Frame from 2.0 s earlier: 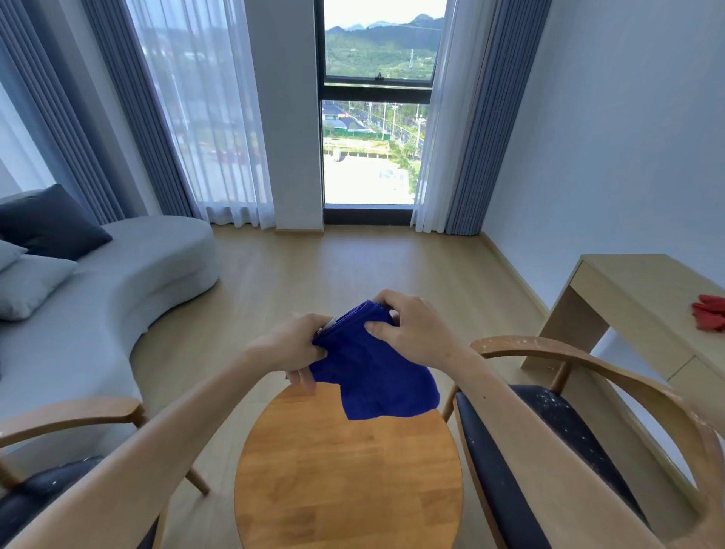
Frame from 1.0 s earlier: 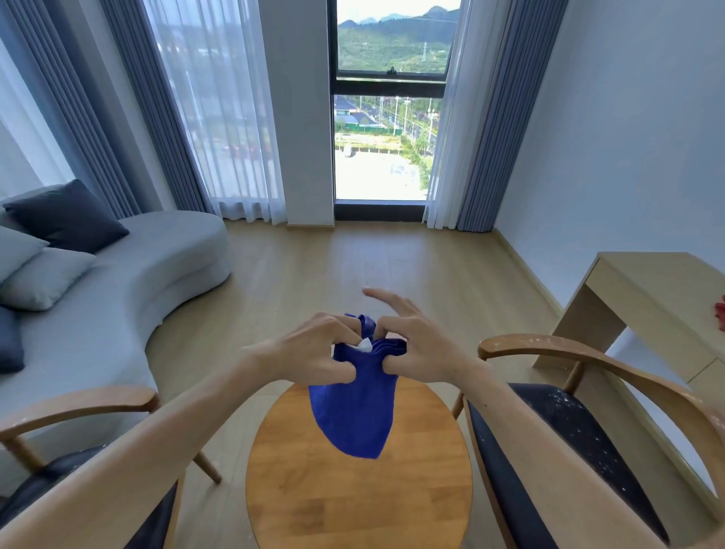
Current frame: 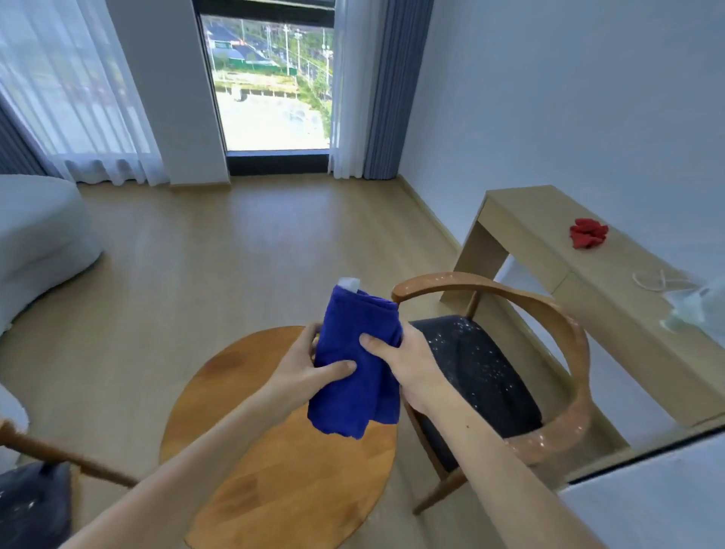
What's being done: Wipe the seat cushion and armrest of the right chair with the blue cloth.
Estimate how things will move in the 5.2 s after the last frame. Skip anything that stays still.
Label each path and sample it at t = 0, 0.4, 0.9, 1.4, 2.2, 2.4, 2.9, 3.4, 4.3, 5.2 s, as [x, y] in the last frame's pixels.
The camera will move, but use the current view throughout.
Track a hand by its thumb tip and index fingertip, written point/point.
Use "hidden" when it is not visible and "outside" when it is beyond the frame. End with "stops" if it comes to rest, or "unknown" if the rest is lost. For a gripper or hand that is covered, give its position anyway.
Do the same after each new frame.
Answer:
blue cloth: [356, 360] [509, 367] [542, 362] [507, 340] [445, 341] [443, 344] [445, 344] [460, 333] [467, 333] [411, 339]
left hand: [357, 362]/[345, 331] [522, 393]/[495, 357] [540, 345]/[526, 341] [443, 346]/[431, 346] [417, 348]/[410, 335] [417, 352]/[409, 343] [424, 350]/[409, 355] [420, 353]/[409, 351] [418, 352]/[411, 340] [404, 370]/[404, 363]
right hand: [357, 335]/[362, 321] [513, 344]/[525, 326] [570, 343]/[526, 345] [504, 333]/[501, 323] [428, 351]/[428, 331] [429, 351]/[427, 333] [433, 352]/[430, 336] [459, 335]/[447, 325] [468, 329]/[461, 319] [412, 341]/[397, 340]

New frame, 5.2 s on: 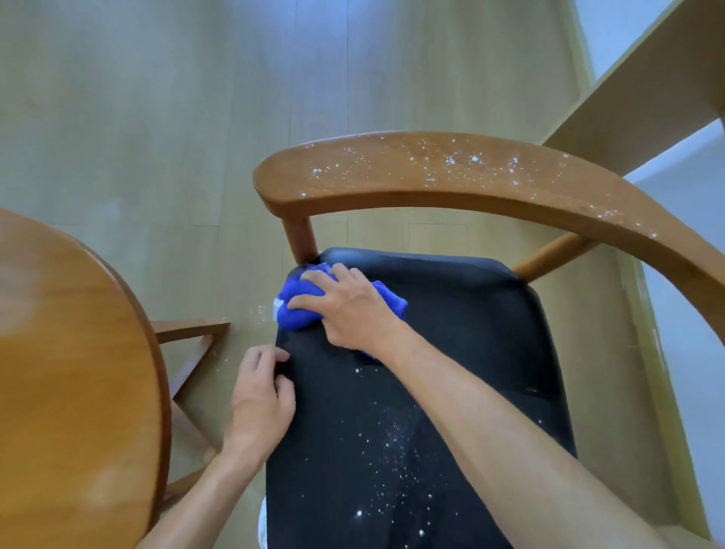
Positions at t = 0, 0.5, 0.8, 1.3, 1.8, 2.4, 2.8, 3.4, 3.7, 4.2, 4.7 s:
blue cloth: [331, 301] [358, 507] [364, 405] [388, 307] [436, 382] [406, 547] [542, 346] [480, 442] [547, 359] [540, 447] [538, 477]
left hand: [276, 379]/[287, 360] [274, 366]/[294, 346] [282, 370]/[295, 346] [285, 373]/[296, 340] [354, 403]/[339, 330] [352, 404]/[335, 331] stops
right hand: [329, 309]/[293, 296] [343, 506]/[317, 496] [376, 406]/[334, 402] [382, 300]/[369, 266] [448, 375]/[409, 366] outside [549, 341]/[532, 309] [487, 443]/[454, 425] [550, 356]/[547, 321] [523, 431]/[546, 405] [531, 489]/[528, 440]

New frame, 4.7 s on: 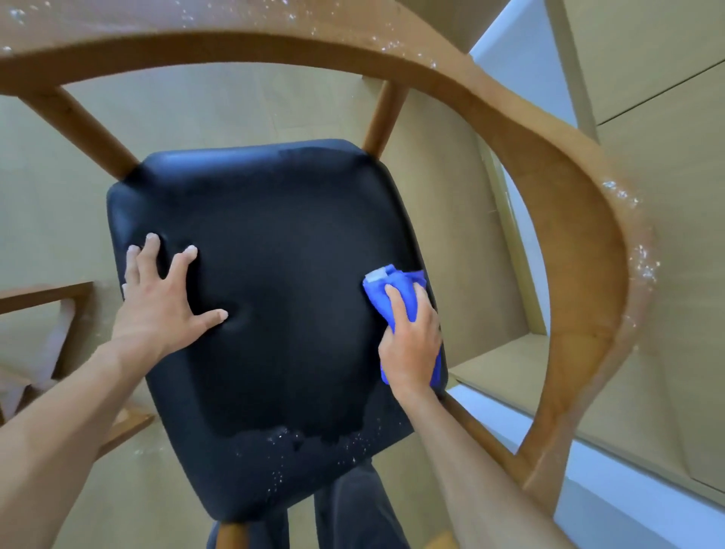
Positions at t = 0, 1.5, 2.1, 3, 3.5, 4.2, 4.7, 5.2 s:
blue cloth: [402, 319] [335, 459] [314, 478] [211, 274] [159, 319] [317, 392] [181, 224] [400, 224]
left hand: [224, 313]/[187, 248] [193, 366]/[191, 311] [193, 366]/[189, 312] [122, 400]/[119, 374] [72, 412]/[67, 387] [236, 360]/[179, 309] [253, 355]/[191, 298] [256, 351]/[193, 298]
right hand: [398, 330]/[391, 294] [341, 481]/[351, 487] [348, 507]/[349, 514] [207, 289]/[172, 265] [155, 324]/[120, 332] [317, 378]/[309, 404] [178, 235]/[141, 218] [408, 204]/[413, 178]

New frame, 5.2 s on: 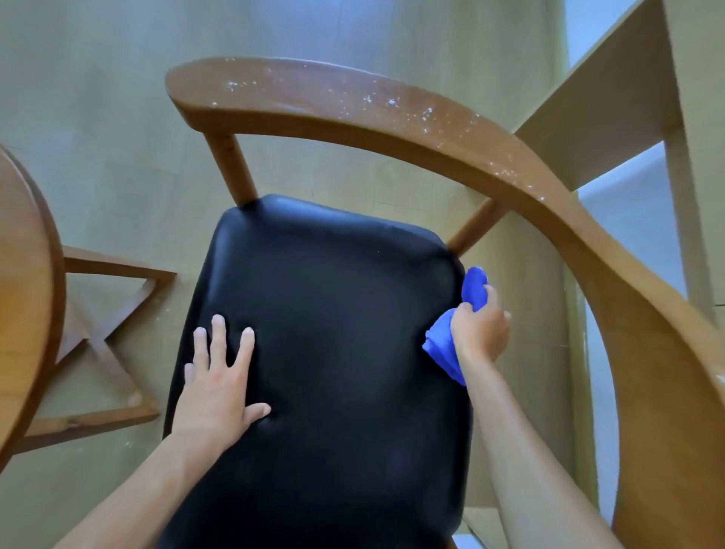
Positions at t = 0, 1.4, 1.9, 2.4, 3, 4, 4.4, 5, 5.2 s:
blue cloth: [460, 326] outside [275, 289] [280, 420] [332, 512] outside outside outside outside
left hand: [275, 396]/[245, 322] [173, 399]/[213, 353] [121, 375]/[136, 343] [178, 358]/[194, 328] [164, 427]/[180, 382] outside outside outside outside
right hand: [475, 310]/[487, 287] outside [273, 295]/[249, 260] [286, 410]/[258, 429] [338, 499]/[294, 482] outside outside outside outside

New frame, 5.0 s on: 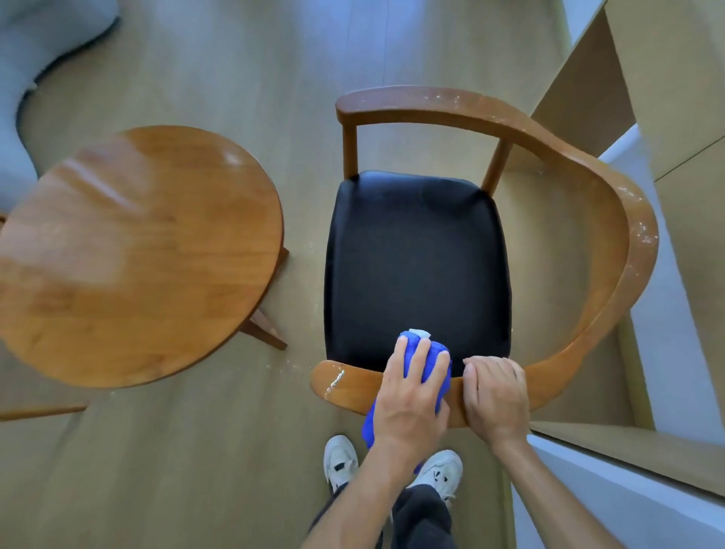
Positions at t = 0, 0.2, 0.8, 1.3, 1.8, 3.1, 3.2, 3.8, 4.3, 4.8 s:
blue cloth: [410, 391] [331, 375] [343, 371] [334, 373] [441, 389] outside outside [623, 70] [704, 171] [629, 157]
left hand: [437, 402]/[439, 362] [345, 370]/[348, 335] [373, 371]/[375, 338] [353, 371]/[358, 336] [438, 369]/[432, 335] [550, 180]/[584, 74] [593, 194]/[585, 93] outside [650, 34]/outside [481, 3]/[528, 49]
right hand: [478, 364]/[469, 373] [476, 362]/[468, 374] [474, 363]/[469, 377] [474, 364]/[467, 376] [477, 342]/[468, 321] unknown

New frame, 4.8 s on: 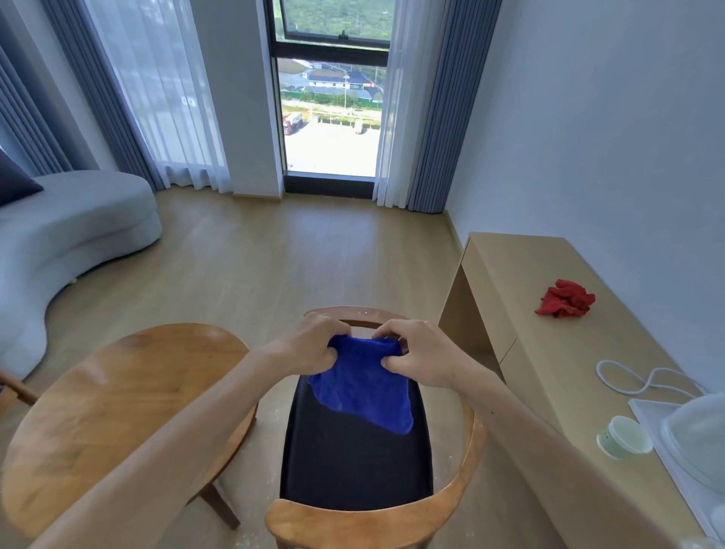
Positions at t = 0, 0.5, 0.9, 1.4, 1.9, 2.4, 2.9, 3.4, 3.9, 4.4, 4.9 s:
blue cloth: [362, 379] [369, 408] [379, 412] [395, 521] [393, 513] [424, 498] [473, 436] [460, 373] [463, 370] [456, 355] [424, 335]
left hand: [328, 344]/[343, 350] [349, 371]/[359, 380] [369, 416]/[372, 367] [344, 506]/[346, 481] [333, 487]/[326, 494] [332, 495]/[325, 500] [431, 487]/[417, 492] [432, 492]/[418, 491] [453, 381]/[453, 369] [472, 357]/[476, 352] [441, 337]/[436, 337]
right hand: [385, 354]/[370, 344] [390, 379]/[392, 369] [380, 403]/[377, 372] [389, 499]/[383, 473] [376, 539]/[381, 511] [395, 505]/[407, 496] [459, 445]/[458, 426] [448, 372]/[452, 351] [457, 375]/[471, 363] [484, 377]/[491, 373] [448, 343]/[450, 343]

